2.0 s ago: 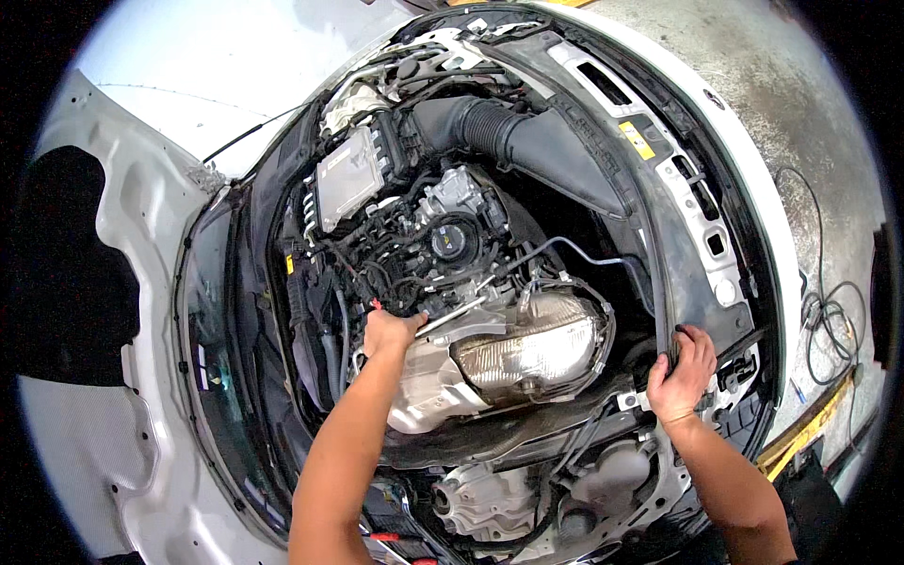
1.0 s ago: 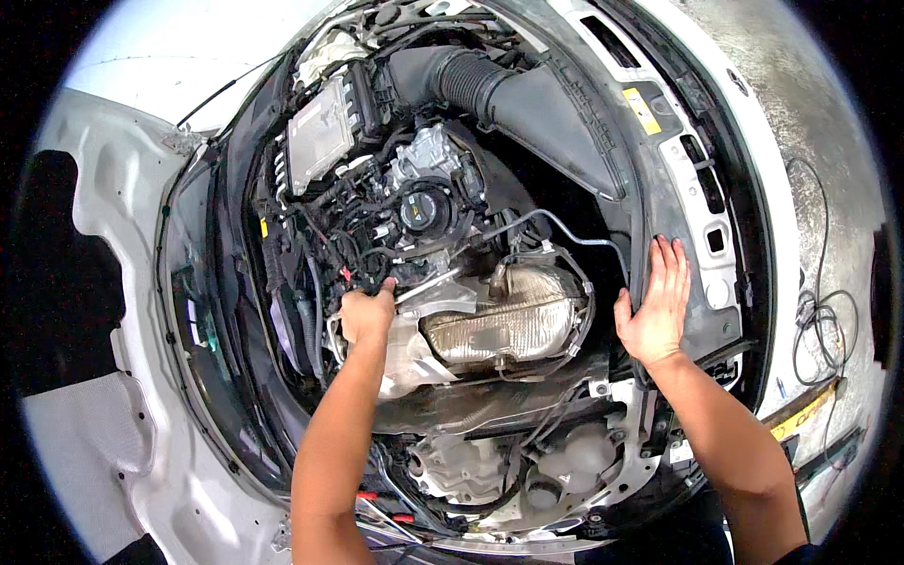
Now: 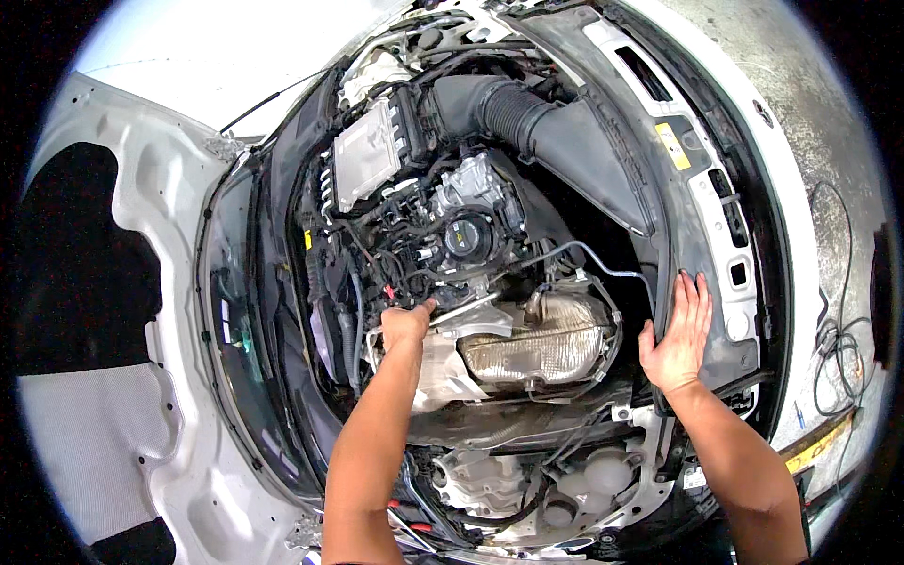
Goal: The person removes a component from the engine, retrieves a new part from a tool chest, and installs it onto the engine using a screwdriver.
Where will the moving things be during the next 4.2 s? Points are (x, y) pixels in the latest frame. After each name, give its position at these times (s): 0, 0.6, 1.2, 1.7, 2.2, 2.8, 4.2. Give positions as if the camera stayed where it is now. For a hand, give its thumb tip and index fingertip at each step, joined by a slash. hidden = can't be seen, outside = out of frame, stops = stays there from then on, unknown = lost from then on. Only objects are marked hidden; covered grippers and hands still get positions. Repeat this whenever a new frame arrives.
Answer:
left hand: (430, 306)/(414, 315) (429, 307)/(414, 318) (432, 304)/(417, 319) (434, 301)/(408, 311) (434, 302)/(420, 317) (441, 300)/(415, 315) (448, 294)/(416, 299)

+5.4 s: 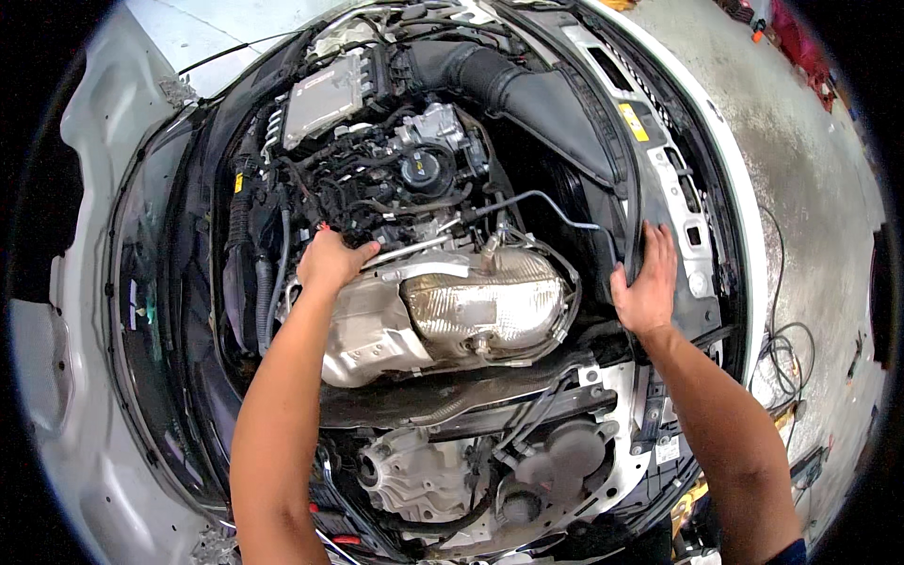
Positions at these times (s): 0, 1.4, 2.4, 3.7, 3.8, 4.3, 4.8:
black-handled socket screwdriver: hidden (320, 490) (356, 528) (330, 541) (335, 545) outside outside
chrome ratchet wrench: hidden (268, 499) hidden (307, 494) stops
left hand: (379, 249)/(341, 255) (330, 517)/(333, 513) (336, 521)/(343, 520) (306, 528)/(319, 514) (313, 528)/(326, 515) (408, 561)/(405, 540) outside
right hand: (624, 266)/(653, 225) (621, 548)/(629, 533) (379, 536)/(364, 522) outside/(324, 535) outside/(331, 540) outside outside

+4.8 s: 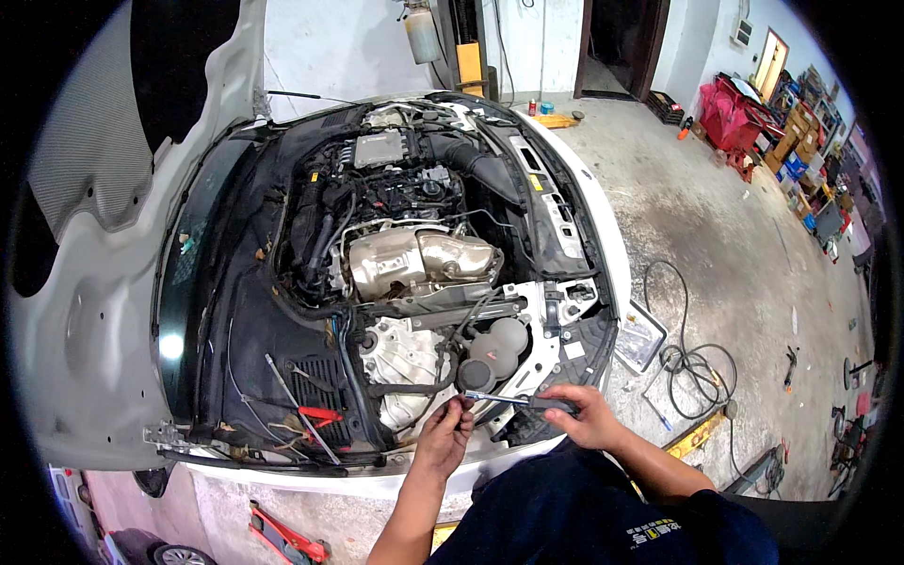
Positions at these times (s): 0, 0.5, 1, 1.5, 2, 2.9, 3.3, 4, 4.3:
black-handled socket screwdriver: (525, 401) (551, 400) (502, 317) (461, 229) (432, 220) hidden hidden hidden hidden
left hand: (453, 401)/(464, 399) (495, 405)/(493, 404) (460, 335)/(460, 335) (429, 218)/(428, 225) (414, 210)/(411, 213) (409, 212)/(410, 210) (413, 222)/(414, 221) (411, 215)/(415, 215) (395, 211)/(393, 207)
right hand: (546, 414)/(544, 397) (576, 409)/(570, 395) (529, 320)/(522, 312) (474, 227)/(474, 223) (436, 209)/(441, 211) (415, 196)/(424, 192) (418, 201)/(424, 199) (419, 204)/(417, 207) (414, 203)/(415, 203)

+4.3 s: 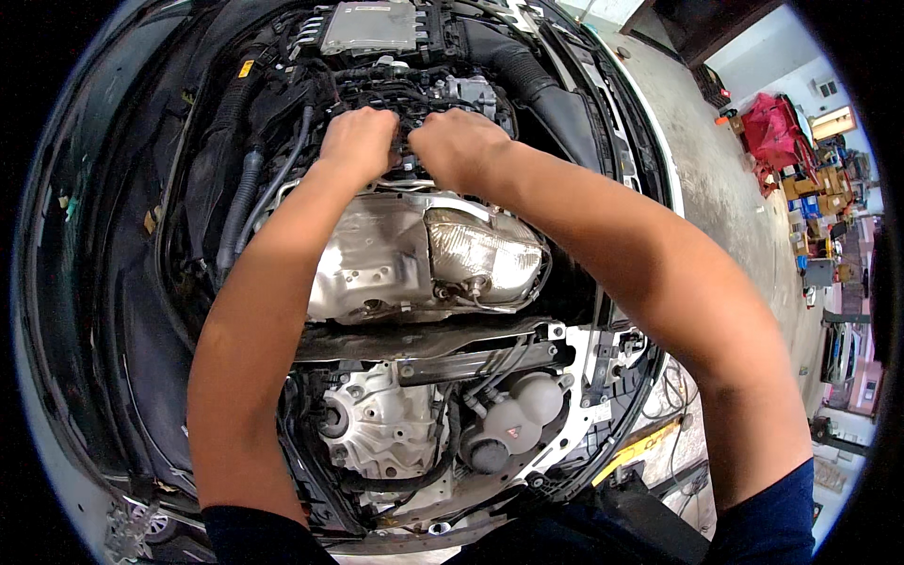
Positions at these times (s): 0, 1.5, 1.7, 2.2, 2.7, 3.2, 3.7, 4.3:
black-handled socket screwdriver: hidden (410, 159) (407, 153) (432, 135) (422, 123) (435, 132) (419, 150) (407, 137)
left hand: (387, 155)/(384, 146) (238, 201)/(243, 205) (194, 230)/(214, 222) (216, 236)/(239, 234) (224, 259)/(220, 232) (227, 243)/(223, 216) (220, 242)/(213, 218) (231, 241)/(238, 232)
right hand: (438, 161)/(436, 157) (424, 168)/(433, 160) (415, 184)/(419, 156) (441, 164)/(457, 160) (416, 167)/(442, 149) (421, 164)/(448, 140) (425, 176)/(443, 173) (410, 174)/(430, 157)

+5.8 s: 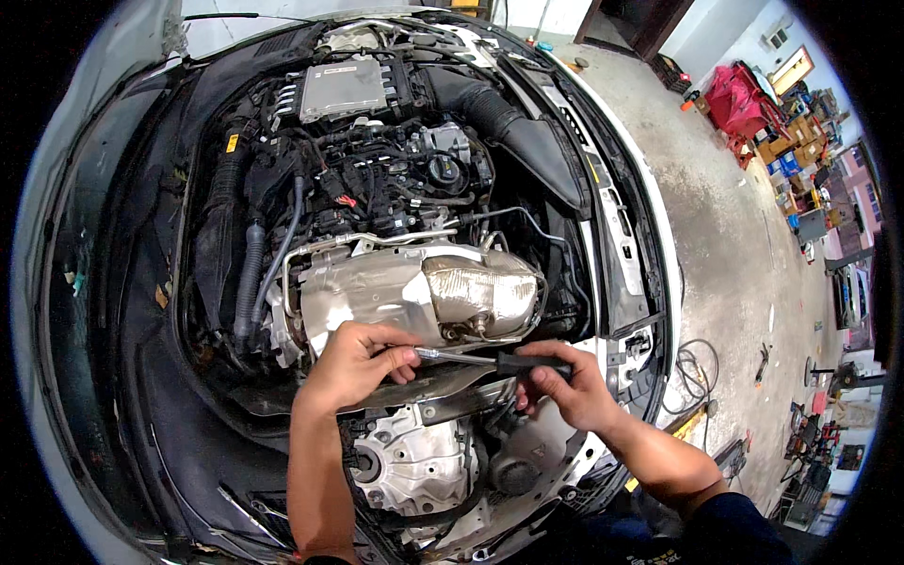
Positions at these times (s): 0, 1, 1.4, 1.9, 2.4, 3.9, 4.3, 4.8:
black-handled socket screwdriver: (494, 362) (451, 384) (434, 346) (401, 337) (391, 337) (387, 307) stops
left hand: (412, 354)/(419, 345) (417, 333)/(427, 332) (399, 300)/(412, 304) (374, 285)/(381, 277) (413, 345)/(374, 318) (394, 337)/(379, 317) (393, 345)/(375, 322) (391, 346)/(374, 321)
right hand: (534, 372)/(519, 351) (463, 419)/(463, 340) (435, 375)/(421, 309) (385, 305)/(390, 276) (391, 281)/(397, 258) (403, 277)/(391, 255) (403, 259)/(390, 248) (408, 230)/(386, 230)

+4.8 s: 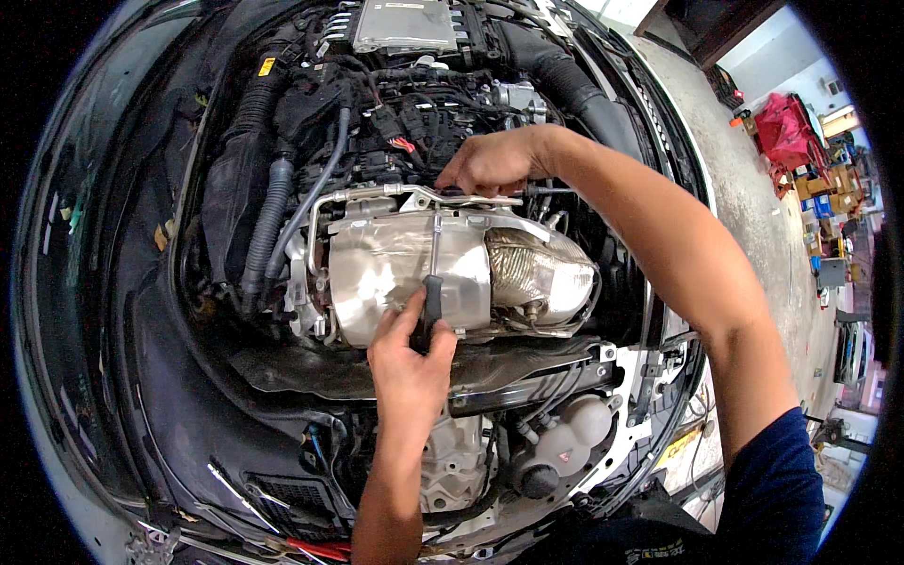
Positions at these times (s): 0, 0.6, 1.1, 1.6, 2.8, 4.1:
black-handled socket screwdriver: (432, 280) (433, 274) (433, 273) (428, 272) (432, 235) hidden
left hand: (438, 328)/(420, 294) (441, 317)/(419, 285) (440, 314)/(420, 280) (428, 316)/(412, 276) (442, 267)/(424, 235) (230, 447)/(262, 446)
right hand: (475, 192)/(443, 187) (474, 195)/(444, 193) (488, 198)/(445, 194) (481, 202)/(446, 202) (537, 214)/(511, 195) (659, 346)/(671, 328)

